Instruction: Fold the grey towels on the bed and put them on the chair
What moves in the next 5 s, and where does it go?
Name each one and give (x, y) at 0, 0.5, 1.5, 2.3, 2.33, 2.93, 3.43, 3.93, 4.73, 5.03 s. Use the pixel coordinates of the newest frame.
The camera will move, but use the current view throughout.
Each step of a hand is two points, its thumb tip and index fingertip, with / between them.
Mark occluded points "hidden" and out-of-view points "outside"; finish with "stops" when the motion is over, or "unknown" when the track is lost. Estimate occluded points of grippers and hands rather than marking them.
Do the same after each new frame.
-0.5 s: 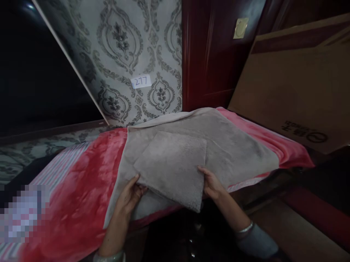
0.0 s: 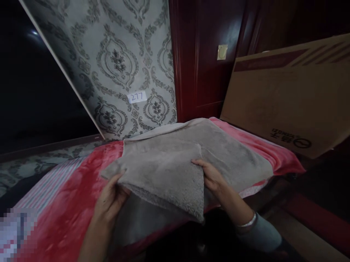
small folded grey towel: (163, 175) (154, 139) (165, 173) (168, 174) stops
left hand: (128, 173)/(127, 163) (119, 143)/(120, 132) (128, 201)/(125, 197) (163, 187)/(161, 172) (164, 188)/(162, 173) (164, 204)/(159, 187) (154, 193)/(150, 181) (151, 193)/(146, 182) (167, 158)/(166, 150) (165, 150)/(163, 145)

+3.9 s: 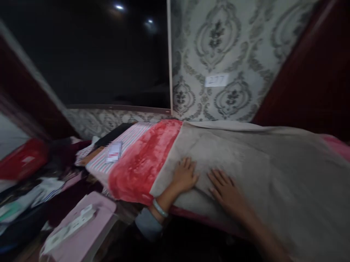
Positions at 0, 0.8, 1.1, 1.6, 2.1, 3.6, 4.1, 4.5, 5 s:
small folded grey towel: (230, 178) (230, 178) (230, 178) (230, 178) (230, 178) (227, 170) (230, 167) (233, 178) (234, 179)
left hand: (199, 175)/(196, 163) (224, 153)/(225, 144) (225, 144)/(222, 138) (228, 148)/(229, 141) (224, 144)/(220, 138) (206, 192)/(213, 181) (203, 181)/(214, 178) (215, 205)/(228, 205) (194, 164)/(193, 158)
right hand: (210, 189)/(206, 175) (217, 193)/(211, 176) (216, 191)/(212, 175) (234, 160)/(235, 149) unknown

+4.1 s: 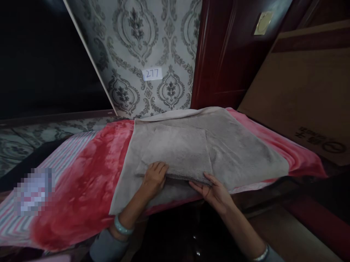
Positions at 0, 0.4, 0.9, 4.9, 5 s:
small folded grey towel: (178, 153) (182, 161) (183, 161) outside hidden
left hand: (162, 174)/(170, 167) (175, 190)/(184, 184) (150, 162)/(149, 157) unknown
right hand: (201, 173)/(200, 165) (223, 174)/(220, 172) (219, 166)/(214, 167) unknown

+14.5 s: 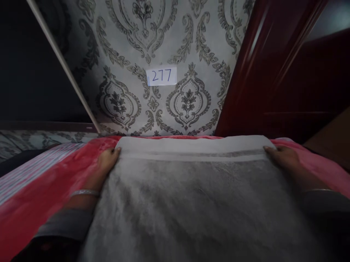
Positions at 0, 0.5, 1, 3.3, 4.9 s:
large grey towel with pale border: (197, 200) (197, 193) (191, 194) (188, 212) (214, 236)
right hand: (267, 145)/(273, 149) (275, 143)/(280, 146) (270, 144)/(275, 144) outside outside/(313, 239)

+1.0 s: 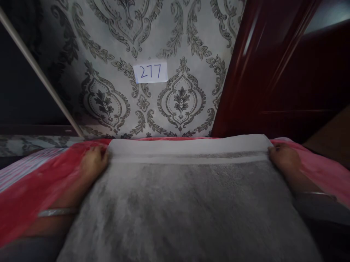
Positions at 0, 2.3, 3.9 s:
large grey towel with pale border: (189, 200) (185, 221) (212, 255)
right hand: (270, 145)/(275, 145) outside outside/(325, 255)

